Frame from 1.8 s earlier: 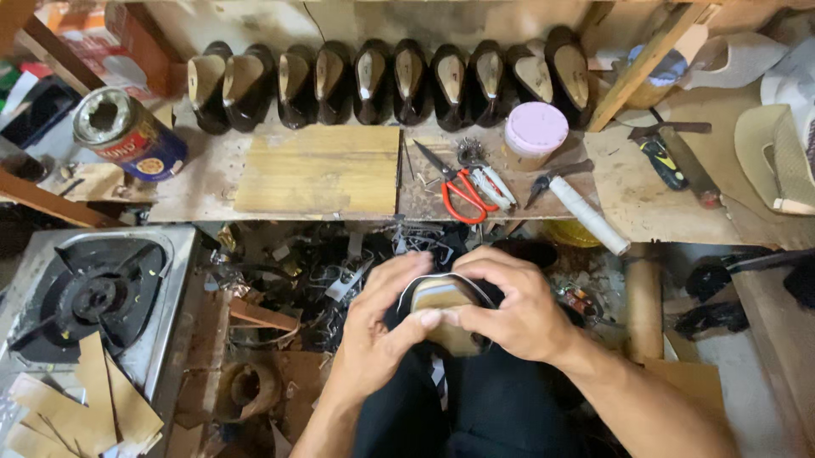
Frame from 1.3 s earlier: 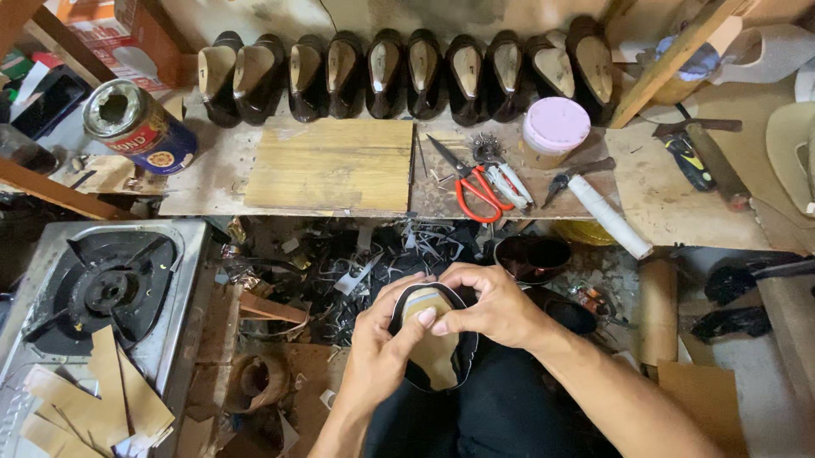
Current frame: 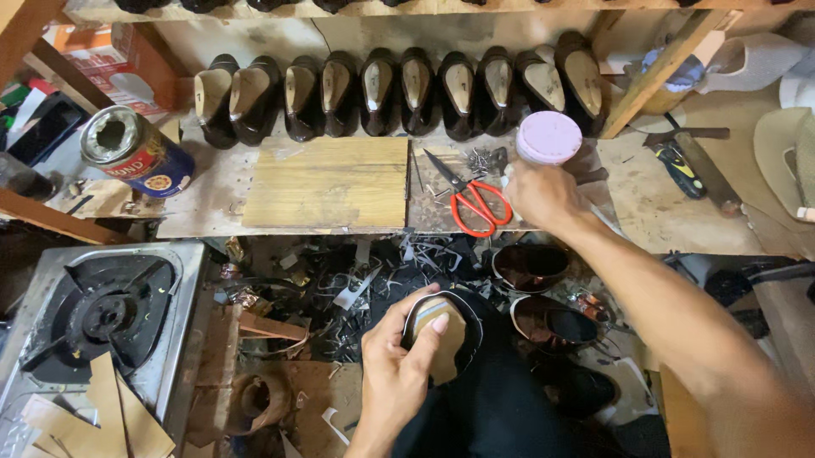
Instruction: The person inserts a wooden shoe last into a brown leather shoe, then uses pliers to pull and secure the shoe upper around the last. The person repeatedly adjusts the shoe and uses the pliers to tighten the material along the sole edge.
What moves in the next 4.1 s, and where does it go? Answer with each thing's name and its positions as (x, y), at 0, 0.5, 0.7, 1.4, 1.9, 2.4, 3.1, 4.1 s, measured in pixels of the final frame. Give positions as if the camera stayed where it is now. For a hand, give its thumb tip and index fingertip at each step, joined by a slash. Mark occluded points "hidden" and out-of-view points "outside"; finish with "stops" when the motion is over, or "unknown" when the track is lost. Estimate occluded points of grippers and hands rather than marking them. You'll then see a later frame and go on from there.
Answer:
brown leather shoe on wooden last: (442, 336) (475, 350) (488, 363) (510, 382) (469, 330) (454, 344) (449, 339) (446, 341)
pliers with white-wrapped handles: (509, 178) (541, 359) (562, 383) (578, 380) (514, 341) (492, 316) (482, 309) (470, 299)
left hand: (438, 318)/(434, 293) (484, 349)/(475, 318) (498, 364)/(489, 330) (518, 391)/(515, 355) (475, 328)/(471, 302) (454, 316)/(448, 277) (432, 305)/(435, 268) (428, 297)/(431, 267)
right hand: (506, 171)/(512, 165) (563, 372)/(555, 373) (581, 400)/(580, 399) (579, 389)/(597, 399) (503, 348)/(513, 343) (481, 322)/(500, 321) (474, 315)/(493, 312) (462, 308)/(485, 306)

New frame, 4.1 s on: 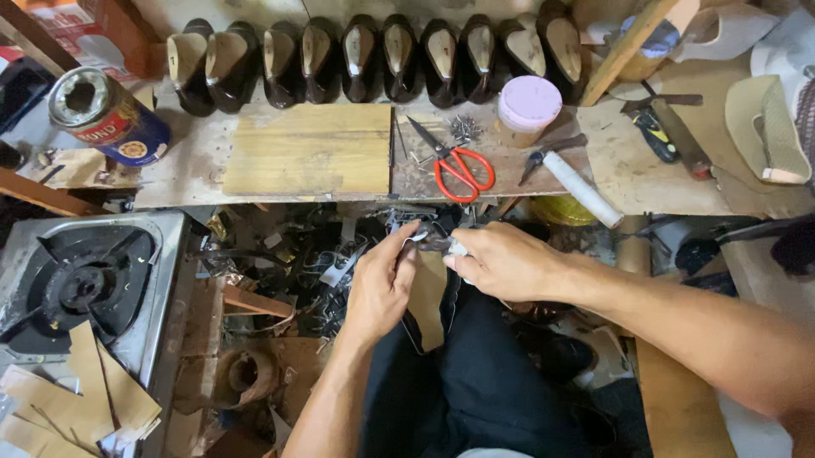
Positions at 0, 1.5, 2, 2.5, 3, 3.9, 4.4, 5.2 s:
brown leather shoe on wooden last: (429, 295) (429, 312) (420, 311) (421, 304) (425, 307) (414, 293) (419, 298) (423, 304)
pliers with white-wrapped handles: (451, 247) (464, 296) (427, 275) (458, 269) (426, 252) (449, 265) (441, 247) (439, 225)
left hand: (411, 253)/(414, 225) (417, 273)/(416, 253) (412, 282)/(417, 240) (411, 272)/(416, 237) (418, 275)/(419, 252) (403, 261)/(405, 228) (409, 267)/(411, 233) (412, 275)/(412, 244)
right hand: (444, 261)/(466, 259) (460, 308)/(470, 317) (439, 291)/(452, 291) (447, 279)/(453, 271) (429, 245)/(422, 240) (443, 274)/(450, 259) (423, 261)/(439, 239) (419, 257)/(427, 243)

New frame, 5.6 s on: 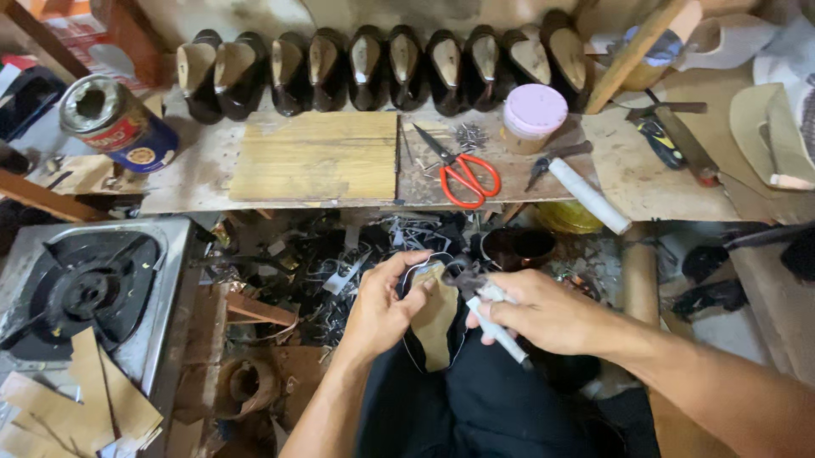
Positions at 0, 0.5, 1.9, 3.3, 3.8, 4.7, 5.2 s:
brown leather shoe on wooden last: (434, 316) (450, 324) (423, 293) (429, 315) (432, 324) (436, 333) (436, 330)
pliers with white-wrapped handles: (486, 305) (501, 309) (448, 251) (445, 267) (451, 285) (448, 305) (483, 395)
left hand: (428, 287)/(430, 257) (449, 301)/(451, 269) (404, 257)/(405, 225) (406, 264)/(411, 244) (418, 267)/(426, 262) (429, 284)/(430, 277) (419, 287)/(417, 274)
right hand: (484, 306)/(479, 320) (495, 310)/(496, 322) (445, 260)/(468, 261) (448, 278)/(470, 286) (461, 299)/(477, 301) (473, 340)/(480, 325) (498, 410)/(492, 389)

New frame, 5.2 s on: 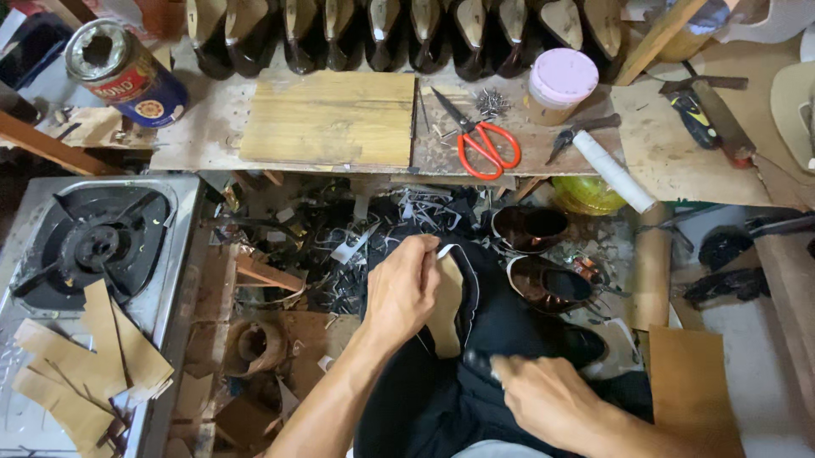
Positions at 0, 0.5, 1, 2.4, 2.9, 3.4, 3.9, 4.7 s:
pliers with white-wrapped handles: (490, 369) (484, 391) stops
left hand: (433, 258)/(431, 244) (421, 259)/(422, 245) (425, 256)/(424, 241) (426, 247)/(417, 219) (429, 249)/(426, 230) (429, 253)/(425, 228) (433, 254)/(433, 246) (429, 252)/(429, 244)
right hand: (505, 384)/(499, 363) (507, 172)/(506, 166) (484, 89)/(479, 80) (462, 126)/(456, 125) (446, 245)/(440, 246) (444, 238)/(442, 240) (438, 248)/(442, 246) (573, 160)/(590, 131)

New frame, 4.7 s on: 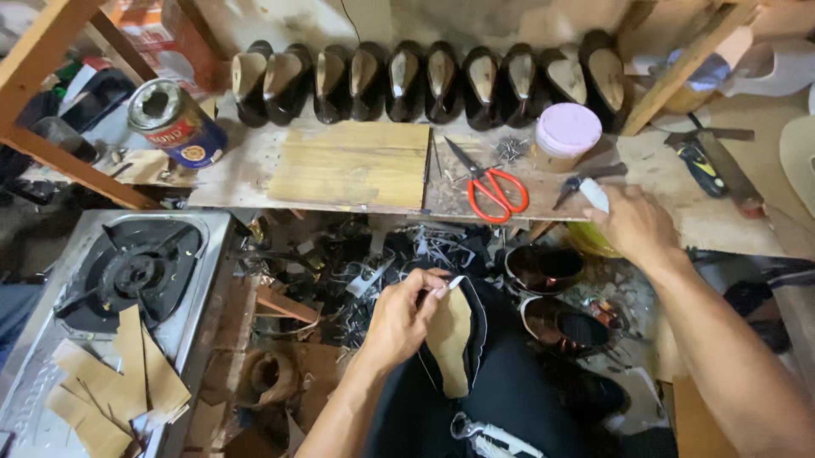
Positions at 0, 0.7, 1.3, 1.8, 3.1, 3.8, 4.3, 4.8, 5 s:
brown leather shoe on wooden last: (452, 336) (451, 343) (450, 343) (453, 343) (463, 310) (461, 402) (466, 414) (473, 419) (475, 395)
hammer with white-wrapped handle: (604, 204) (516, 333) (505, 326) (512, 345) (586, 216) stops
left hand: (439, 293)/(439, 286) (445, 293)/(443, 285) (439, 291)/(439, 283) (440, 294)/(442, 284) (374, 296)/(375, 260) (425, 396)/(435, 371) (423, 407)/(425, 413) (420, 410)/(512, 400) (447, 401)/(464, 362)
right hand: (582, 208)/(598, 181) (509, 363)/(506, 339) (499, 359)/(500, 341) (501, 360)/(499, 322) (519, 353)/(510, 334) (504, 385)/(495, 377) (513, 398)/(518, 396) (511, 389)/(500, 391) (476, 382)/(475, 381)

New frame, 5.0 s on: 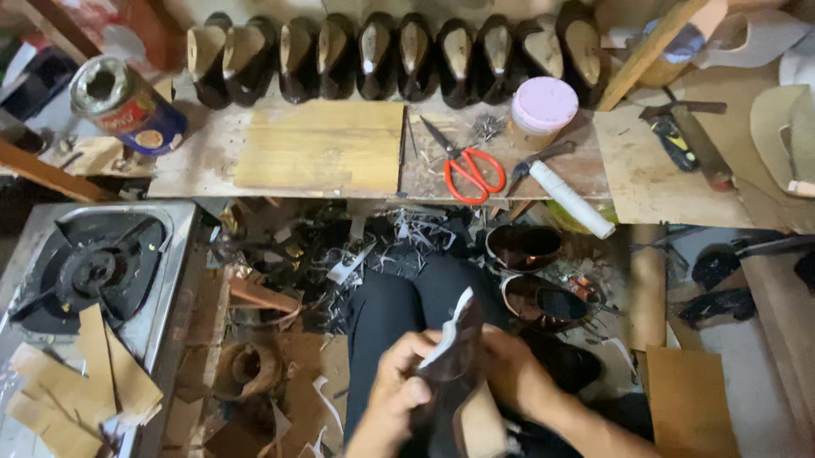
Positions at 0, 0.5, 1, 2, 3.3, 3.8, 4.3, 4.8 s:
brown leather shoe on wooden last: (456, 375) (422, 281) (424, 294) (410, 298) (417, 299) (414, 305) (434, 261) (421, 294)
pliers with white-wrapped handles: hidden (484, 387) (508, 288) (481, 282) (496, 288) (523, 292) (515, 312) (426, 353)
left hand: (426, 384)/(444, 343) (467, 305)/(445, 268) (466, 315)/(449, 277) (462, 307)/(446, 276) (468, 314)/(453, 284) (487, 310)/(468, 266) (409, 254)/(388, 229) (381, 330)/(373, 309)
right hand: (458, 362)/(457, 361) (491, 411)/(474, 365) (493, 295)/(493, 295) (473, 286)/(474, 287) (490, 290)/(490, 304) (517, 294)/(508, 302) (505, 313)/(490, 317) (433, 361)/(422, 358)

